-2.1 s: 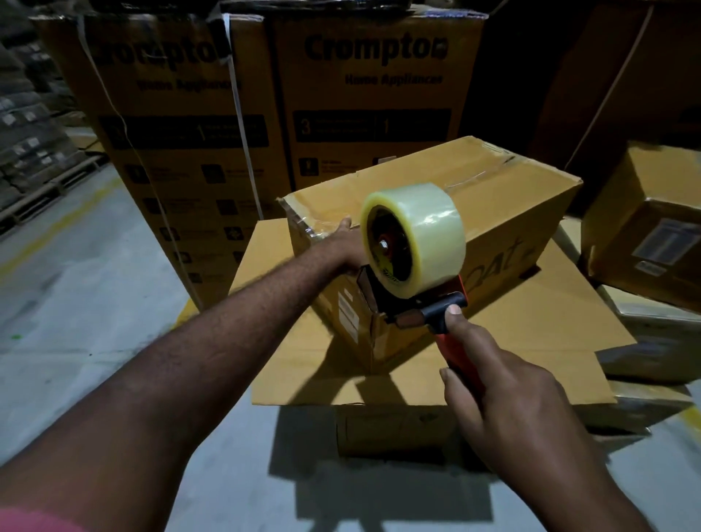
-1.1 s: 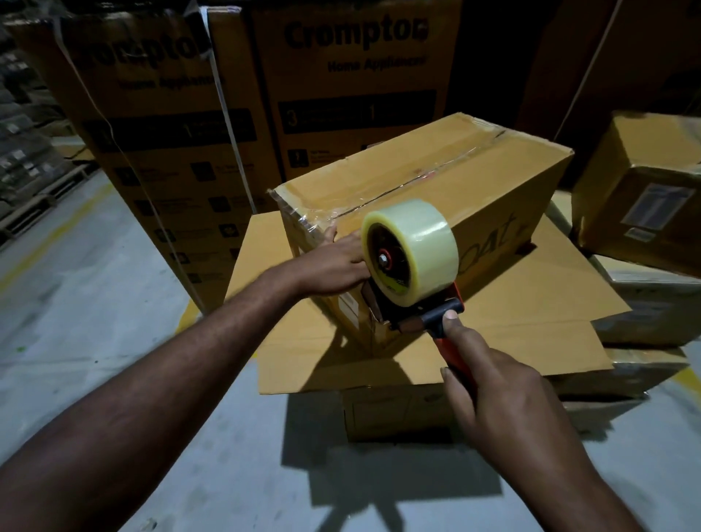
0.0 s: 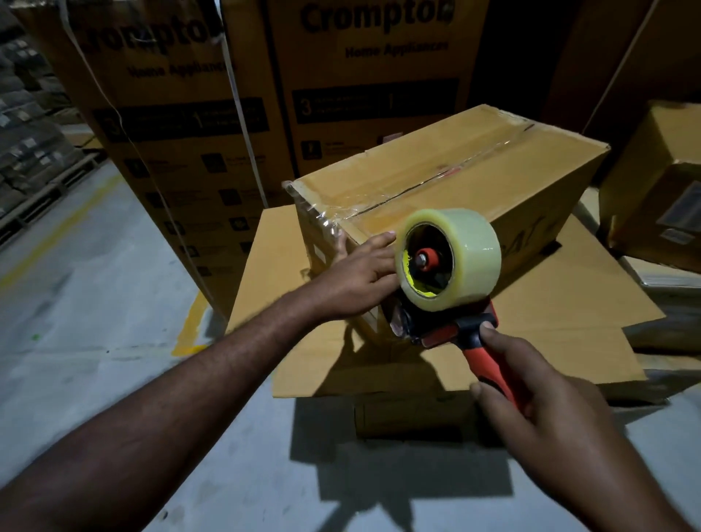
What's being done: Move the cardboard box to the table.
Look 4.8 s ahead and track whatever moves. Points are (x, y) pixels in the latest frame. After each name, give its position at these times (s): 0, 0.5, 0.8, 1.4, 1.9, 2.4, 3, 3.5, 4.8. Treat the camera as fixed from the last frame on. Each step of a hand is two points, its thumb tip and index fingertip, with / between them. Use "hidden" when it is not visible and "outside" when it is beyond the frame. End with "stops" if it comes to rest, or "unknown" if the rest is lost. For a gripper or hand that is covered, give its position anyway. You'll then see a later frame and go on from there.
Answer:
brown boAt cardboard box: (444, 197) (439, 242) (444, 224) (503, 169) (469, 163) (450, 168) (428, 179) (434, 185) (442, 193)
red-handled tape dispenser with tape roll: (451, 298) (532, 186) (481, 160) (413, 149) (395, 153) (376, 143) (361, 150) (360, 151) (355, 154)
left hand: (402, 269)/(419, 263) (406, 271)/(415, 237) (388, 272)/(402, 249) (372, 244)/(346, 215) (359, 259)/(327, 220) (352, 198)/(311, 186) (308, 190)/(304, 196) (317, 191)/(295, 165) (285, 181)/(300, 175)
right hand: (464, 380)/(470, 312) (572, 278)/(575, 183) (501, 198)/(487, 166) (421, 171)/(407, 160) (402, 179)/(393, 160) (376, 179)/(379, 150) (359, 182)/(364, 157) (359, 193)/(368, 158) (352, 200)/(362, 165)

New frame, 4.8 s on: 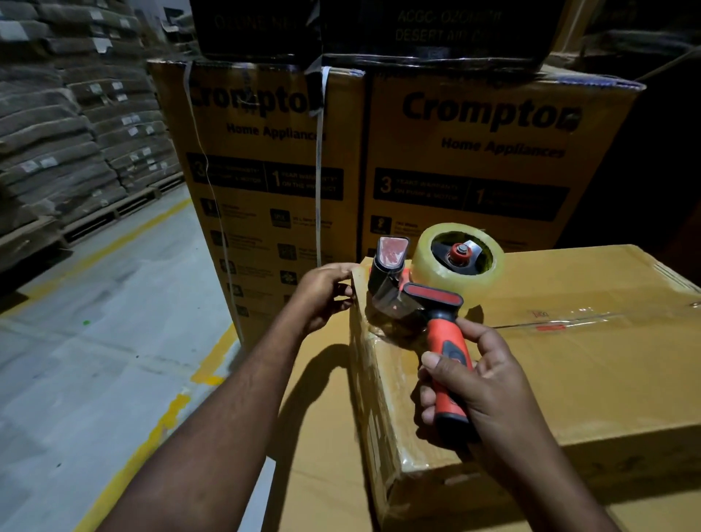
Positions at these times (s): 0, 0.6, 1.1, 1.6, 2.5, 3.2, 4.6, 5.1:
brown boAt cardboard box: (548, 367) (532, 359) (534, 357) (537, 361) (562, 351) stops
red-handled tape dispenser with tape roll: (438, 298) (420, 295) (433, 294) (425, 299) (573, 289) outside hidden outside
left hand: (343, 273)/(362, 271) (366, 276)/(366, 289) (376, 369)/(365, 338) (406, 445)/(366, 374) (501, 299)/(528, 336) (625, 312)/(635, 320) unknown
right hand: (422, 361)/(444, 311) (406, 359)/(431, 307) (409, 347)/(443, 303) (401, 357)/(431, 309) (525, 370)/(571, 319) outside unknown

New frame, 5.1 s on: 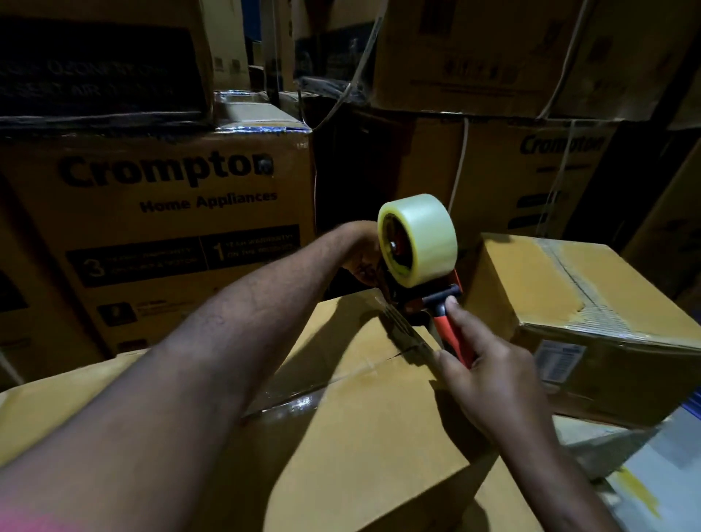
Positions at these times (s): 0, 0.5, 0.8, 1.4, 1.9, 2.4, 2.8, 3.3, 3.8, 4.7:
brown boAt cardboard box: (279, 428) (279, 428) (279, 428) (303, 408) (308, 419) (292, 421) (299, 432) (305, 443) (296, 452) (299, 465)
red-handled tape dispenser with tape roll: (423, 276) (420, 283) (419, 281) (423, 280) (442, 296) (471, 313) (489, 324) (537, 365) (545, 375) (617, 441)
left hand: (397, 259)/(394, 263) (375, 278)/(380, 271) (371, 281)/(379, 280) (380, 285)/(369, 299) (390, 286)/(375, 302) (410, 302)/(396, 287) (415, 301)/(397, 292) (426, 302)/(402, 283) (448, 345)/(444, 323) (472, 382)/(473, 363)
right hand: (433, 356)/(454, 292) (429, 346)/(451, 293) (429, 344)/(449, 291) (439, 343)/(447, 291) (472, 364)/(467, 307) (503, 385)/(495, 321) (523, 405)/(511, 338) (580, 470)/(572, 384) (592, 481)/(576, 391) outside/(657, 471)

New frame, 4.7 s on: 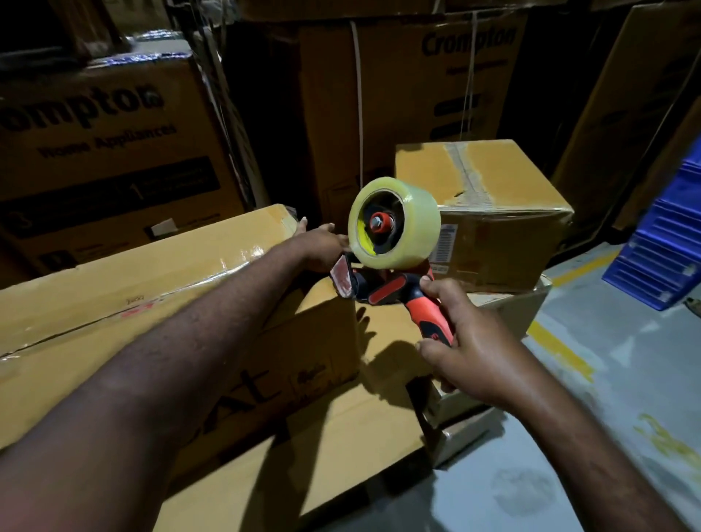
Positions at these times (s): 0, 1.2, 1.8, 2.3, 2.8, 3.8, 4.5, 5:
brown boAt cardboard box: (175, 324) (151, 335) (160, 339) (162, 341) (161, 336) (42, 381) (42, 381) (39, 376)
red-handled tape dispenser with tape roll: (392, 263) (402, 311) (414, 326) (410, 328) (391, 338) (343, 344) (292, 322) (230, 305)
left hand: (350, 264)/(357, 251) (360, 258)/(365, 261) (369, 270)/(379, 268) (374, 281)/(377, 272) (355, 299)/(365, 273) (250, 327)/(266, 301) (241, 326)/(225, 270) (248, 345)/(221, 276)
right hand: (414, 340)/(418, 278) (413, 391)/(423, 337) (422, 413)/(432, 359) (415, 409)/(423, 358) (423, 420)/(421, 360) (341, 382)/(352, 351) (293, 355)/(296, 342) (202, 299)/(201, 279)

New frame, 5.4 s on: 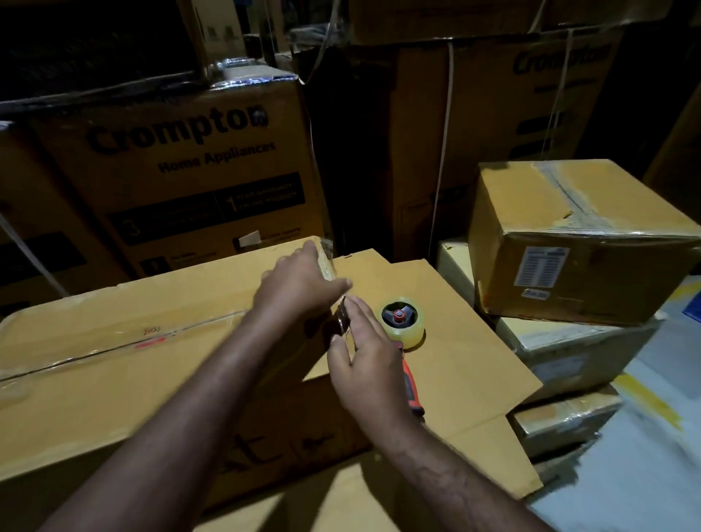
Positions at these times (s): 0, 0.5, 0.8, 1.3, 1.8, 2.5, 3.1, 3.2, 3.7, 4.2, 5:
brown boAt cardboard box: (181, 378) (184, 371) (185, 366) (193, 364) (195, 370) (200, 370) (202, 365) (197, 368) (166, 381) (151, 408) (178, 409)
left hand: (347, 282)/(311, 243) (350, 272)/(295, 233) (331, 243)/(312, 252) (328, 239)/(325, 241) (333, 235)/(333, 232) (329, 237)/(332, 228) (329, 240)/(335, 235) (335, 245)/(335, 239) (367, 343)/(369, 333) (285, 458)/(257, 416) outside/(179, 490)
right hand: (340, 332)/(349, 292) (335, 331)/(346, 293) (336, 330)/(344, 295) (341, 322)/(343, 292) (327, 264)/(324, 275) (352, 305)/(345, 324) (352, 349)/(362, 325) (346, 356)/(357, 328) (368, 368)/(368, 375) (296, 432)/(256, 404) (310, 320)/(293, 317)

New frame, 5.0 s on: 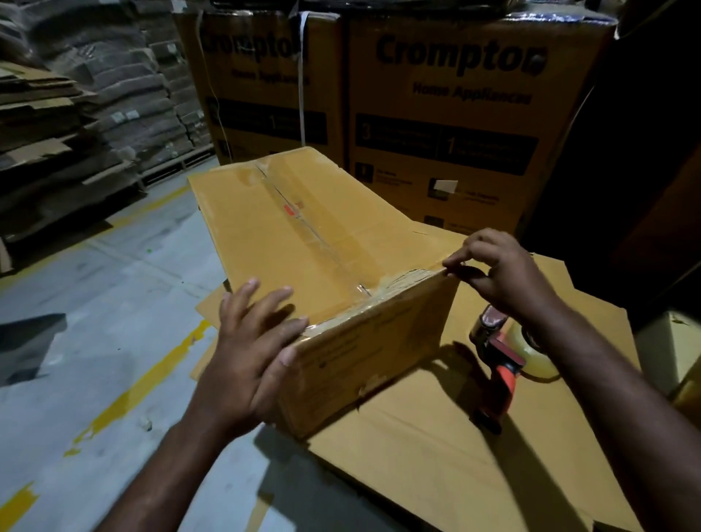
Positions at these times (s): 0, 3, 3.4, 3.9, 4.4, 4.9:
brown boAt cardboard box: (323, 274) hidden outside outside outside outside

